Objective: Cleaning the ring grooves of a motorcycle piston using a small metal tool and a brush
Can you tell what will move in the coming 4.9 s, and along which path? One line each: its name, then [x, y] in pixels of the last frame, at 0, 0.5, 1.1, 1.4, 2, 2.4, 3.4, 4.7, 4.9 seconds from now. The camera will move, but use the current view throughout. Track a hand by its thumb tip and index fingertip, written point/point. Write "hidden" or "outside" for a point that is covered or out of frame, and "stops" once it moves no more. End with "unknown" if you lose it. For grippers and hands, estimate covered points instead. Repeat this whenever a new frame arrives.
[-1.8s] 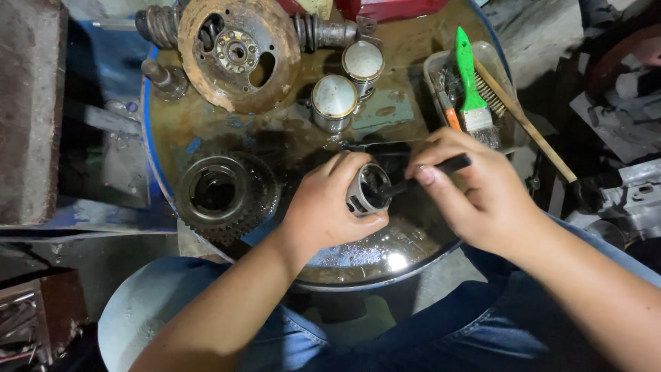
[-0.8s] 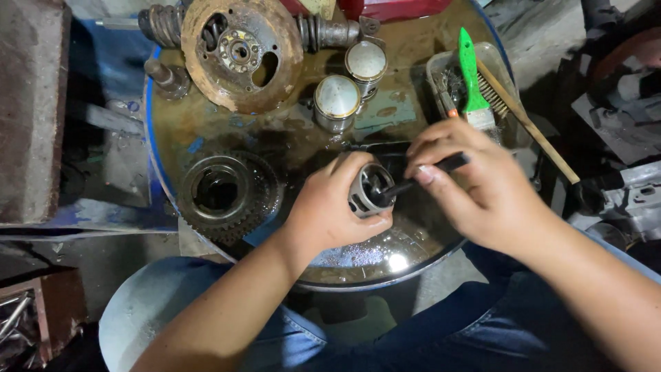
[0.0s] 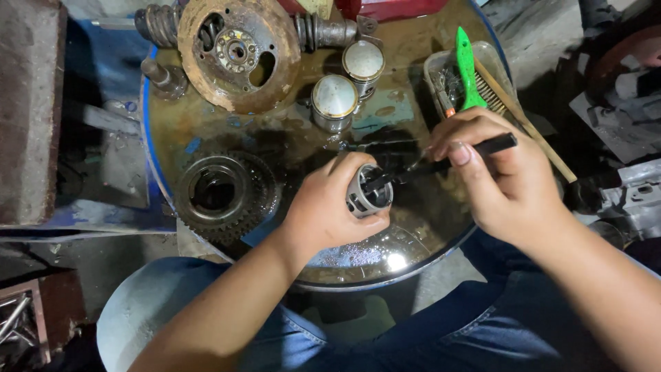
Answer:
thin black brush: [441, 164] [419, 179] [420, 176] [410, 182] [441, 160] [423, 181] [406, 186] [415, 185] [408, 192]
right hand: [459, 146]/[442, 159] [427, 165]/[415, 171] [427, 165]/[418, 169] [421, 171]/[413, 173] [466, 137]/[453, 150] [426, 172]/[419, 177] [410, 175]/[403, 181] [417, 179]/[408, 184] [405, 190]/[402, 192]

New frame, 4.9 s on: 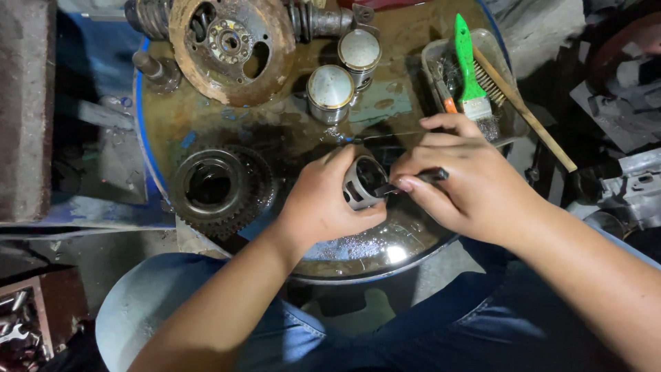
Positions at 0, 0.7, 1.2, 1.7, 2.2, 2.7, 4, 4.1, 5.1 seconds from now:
thin black brush: [405, 184] [410, 180] [422, 168] [409, 168] [418, 165] [428, 154] [423, 157] [424, 160] [421, 169]
left hand: [380, 203]/[367, 166] [383, 211]/[376, 173] [385, 214]/[378, 179] [384, 207]/[374, 176] [386, 216]/[376, 191] [386, 204]/[375, 163] [386, 199]/[363, 178] [385, 198]/[360, 175] [376, 199]/[345, 161]
right hand: [401, 181]/[399, 183] [412, 165]/[408, 174] [431, 145]/[421, 167] [411, 151]/[399, 166] [425, 144]/[418, 158] [437, 135]/[428, 149] [432, 135]/[421, 149] [431, 142]/[420, 153] [427, 158]/[415, 163]

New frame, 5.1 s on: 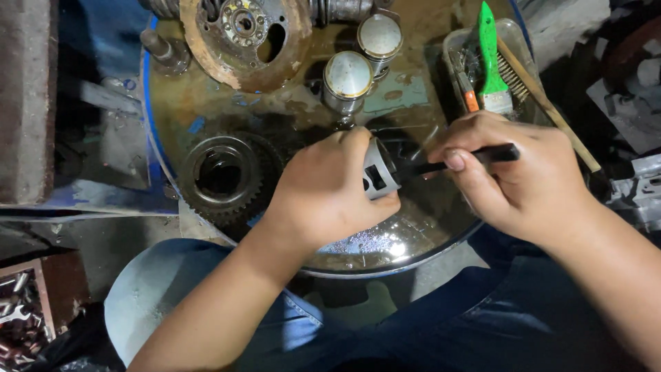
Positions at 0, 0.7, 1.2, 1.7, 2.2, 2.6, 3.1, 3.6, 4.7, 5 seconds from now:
silver piston with skirt windows: [377, 169] [360, 154] [367, 170] [369, 179] [358, 181] [363, 194] [399, 229] [423, 212] [389, 169] [377, 165]
thin black brush: [444, 165] [508, 109] [525, 97] [528, 110] [540, 127] [548, 137] [560, 185] [587, 225] [506, 189] [489, 192]
left hand: [391, 194]/[361, 154] [375, 167]/[367, 122] [385, 163]/[372, 132] [386, 172]/[382, 137] [383, 183]/[368, 143] [390, 205]/[371, 157] [419, 248]/[412, 185] [436, 240]/[439, 166] [399, 202]/[400, 140] [387, 198]/[386, 137]
right hand: [452, 155]/[437, 159] [639, 86]/[594, 81] [641, 73]/[592, 75] [639, 96]/[599, 86] [640, 118]/[595, 107] outside/[615, 115] [639, 172]/[591, 180] outside/[585, 206] [524, 185]/[484, 183] [510, 193]/[476, 187]

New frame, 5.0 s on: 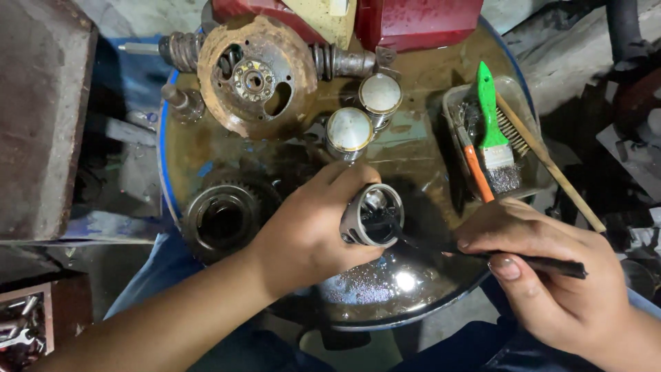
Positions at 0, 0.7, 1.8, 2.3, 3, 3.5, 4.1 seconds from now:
silver piston with skirt windows: [372, 215] [359, 205] [363, 215] [373, 224] [373, 230] [373, 240] [374, 233]
thin black brush: [480, 253] [520, 210] [506, 225] [483, 227] [479, 234] [448, 250] [459, 240]
left hand: [381, 248]/[382, 189] [359, 232]/[365, 186] [372, 249]/[375, 195] [379, 255]/[384, 194] [382, 266]/[376, 212] [382, 273]/[370, 226] [389, 268]/[378, 205]
right hand: [501, 258]/[468, 246] [593, 212]/[551, 203] [551, 222]/[524, 212] [501, 218]/[482, 218] [498, 223]/[474, 228] [469, 240]/[443, 246] [490, 223]/[461, 230]

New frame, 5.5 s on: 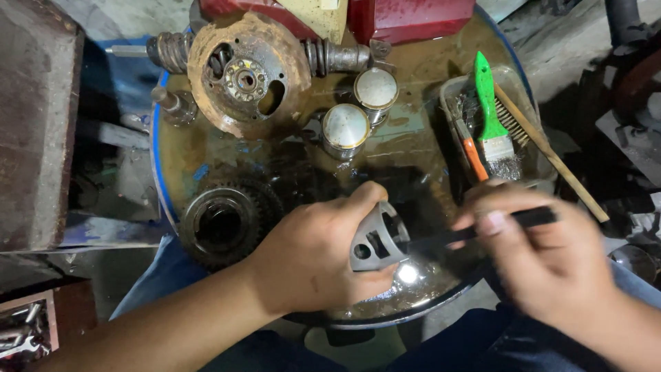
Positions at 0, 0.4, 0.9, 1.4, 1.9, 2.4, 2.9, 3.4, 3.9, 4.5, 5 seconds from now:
silver piston with skirt windows: [377, 238] [378, 238] [373, 242] [373, 231] [378, 242] [379, 232] [381, 220] [387, 211] [397, 209] [399, 208] [386, 210]
thin black brush: [467, 234] [493, 226] [454, 240] [493, 221] [447, 226] [478, 200] [437, 193] [438, 182] [454, 172] [469, 174] [466, 188]
left hand: [392, 275]/[381, 216] [393, 280]/[376, 224] [395, 274]/[377, 216] [390, 266]/[373, 222] [395, 275]/[373, 224] [401, 271]/[366, 232] [403, 254]/[390, 230] [415, 242]/[392, 232] [424, 239]/[403, 212] [417, 245]/[396, 215] [388, 245]/[388, 194]
right hand: [488, 216]/[461, 229] [509, 209]/[487, 215] [480, 220]/[459, 229] [509, 200]/[485, 211] [464, 206]/[441, 221] [489, 173]/[467, 195] [453, 160]/[437, 186] [451, 150]/[440, 170] [466, 140]/[454, 161] [485, 141]/[468, 165] [486, 165]/[467, 177]

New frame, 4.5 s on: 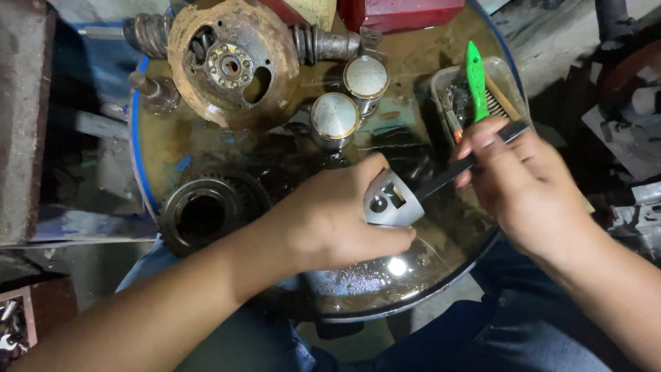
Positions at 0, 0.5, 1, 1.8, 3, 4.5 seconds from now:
silver piston with skirt windows: [390, 200] [377, 203] [367, 200] [353, 187] [358, 160] [355, 185]
thin black brush: [461, 166] [458, 181] [475, 179] [473, 173] [472, 173] [516, 158]
left hand: [408, 238]/[388, 208] [379, 238]/[380, 187] [368, 235]/[378, 168] [334, 211]/[365, 150] [309, 170]/[373, 135] [362, 220]/[379, 172]
right hand: [478, 133]/[460, 158] [479, 158]/[459, 170] [492, 161]/[472, 168] [502, 153]/[475, 163] [499, 159]/[474, 163] [603, 153]/[554, 145]

